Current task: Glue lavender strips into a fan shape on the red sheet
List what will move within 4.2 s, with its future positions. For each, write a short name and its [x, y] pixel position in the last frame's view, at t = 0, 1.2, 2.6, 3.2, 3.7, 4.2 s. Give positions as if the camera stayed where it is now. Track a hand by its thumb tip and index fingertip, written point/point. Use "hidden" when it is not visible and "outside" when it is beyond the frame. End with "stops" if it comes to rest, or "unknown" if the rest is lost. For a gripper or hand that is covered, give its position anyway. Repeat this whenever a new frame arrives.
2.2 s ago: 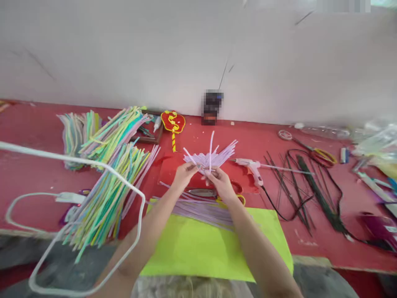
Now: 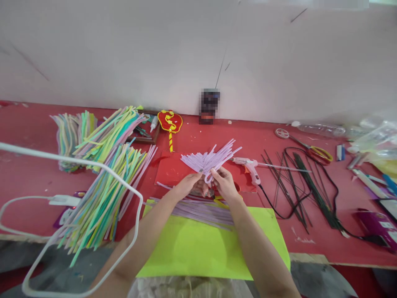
left hand: [203, 172]/[208, 187] [197, 185]/[201, 184] [193, 188]/[196, 188] [196, 189]/[203, 193] [201, 168]/[201, 171] [197, 164]/[195, 167]
right hand: [212, 170]/[210, 175] [211, 171]/[212, 176] [211, 171]/[212, 175] [211, 170]/[212, 175] [232, 163]/[233, 163] [249, 168]/[251, 174]

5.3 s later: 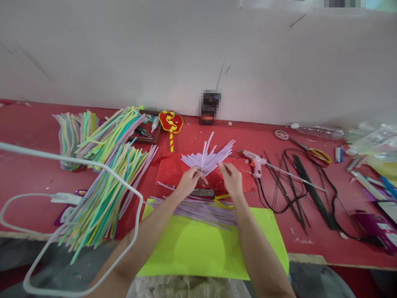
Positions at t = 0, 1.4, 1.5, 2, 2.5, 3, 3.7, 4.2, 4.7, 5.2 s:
left hand: [205, 172]/[204, 173] [207, 181]/[207, 185] [208, 182]/[209, 186] [205, 176]/[205, 178] [209, 177]/[206, 177] [209, 178]/[205, 181] [207, 174]/[204, 181] [198, 170]/[200, 170] [203, 180]/[205, 179] [201, 178]/[203, 178]
right hand: [221, 165]/[218, 165] [215, 166]/[214, 175] [215, 166]/[216, 177] [213, 168]/[214, 174] [217, 166]/[217, 171] [211, 169]/[213, 176] [214, 166]/[215, 174] [209, 171]/[211, 178] stops

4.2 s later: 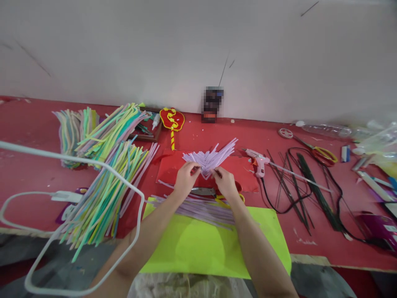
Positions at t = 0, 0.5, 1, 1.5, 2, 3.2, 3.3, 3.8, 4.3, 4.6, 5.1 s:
left hand: [200, 169]/[201, 168] [205, 179]/[206, 177] [202, 177]/[204, 177] [203, 173]/[204, 158] [212, 183]/[214, 165] [205, 179]/[206, 177] [204, 179]/[206, 177] [203, 178]/[205, 176] stops
right hand: [210, 170]/[212, 177] [212, 169]/[212, 175] [212, 169]/[214, 176] [205, 173]/[205, 176] [208, 173]/[208, 177] [215, 173]/[212, 171] [215, 173]/[212, 172] [213, 174]/[211, 173] [213, 174]/[212, 172] stops

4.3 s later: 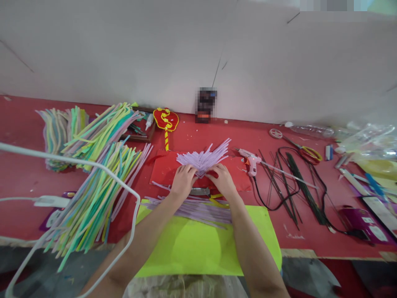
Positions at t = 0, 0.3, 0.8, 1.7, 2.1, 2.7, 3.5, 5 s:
pink hot glue gun: [252, 160] [252, 160] [252, 160] [252, 160] [252, 160] [252, 160] [252, 160] [241, 150]
right hand: [207, 174]/[206, 172] [208, 174]/[204, 169] [208, 173]/[204, 170] [207, 174]/[204, 170] [207, 174]/[204, 170] [207, 173]/[204, 170] [262, 164]/[262, 164] [240, 160]/[240, 157]

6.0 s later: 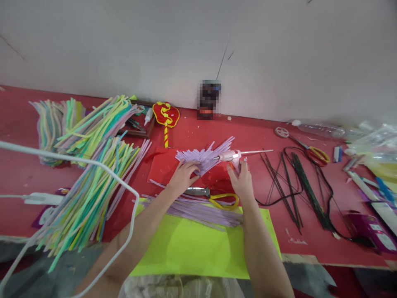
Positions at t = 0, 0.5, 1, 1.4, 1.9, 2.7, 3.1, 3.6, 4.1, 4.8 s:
pink hot glue gun: [233, 156] [223, 157] [219, 157] [219, 157] [219, 157] [219, 157] [226, 158] [228, 161] stops
right hand: [228, 167]/[234, 164] [221, 166]/[223, 164] [218, 166]/[221, 163] [218, 167]/[221, 164] [218, 167]/[222, 164] [217, 168]/[222, 163] [222, 168]/[229, 161] [226, 172]/[233, 165] stops

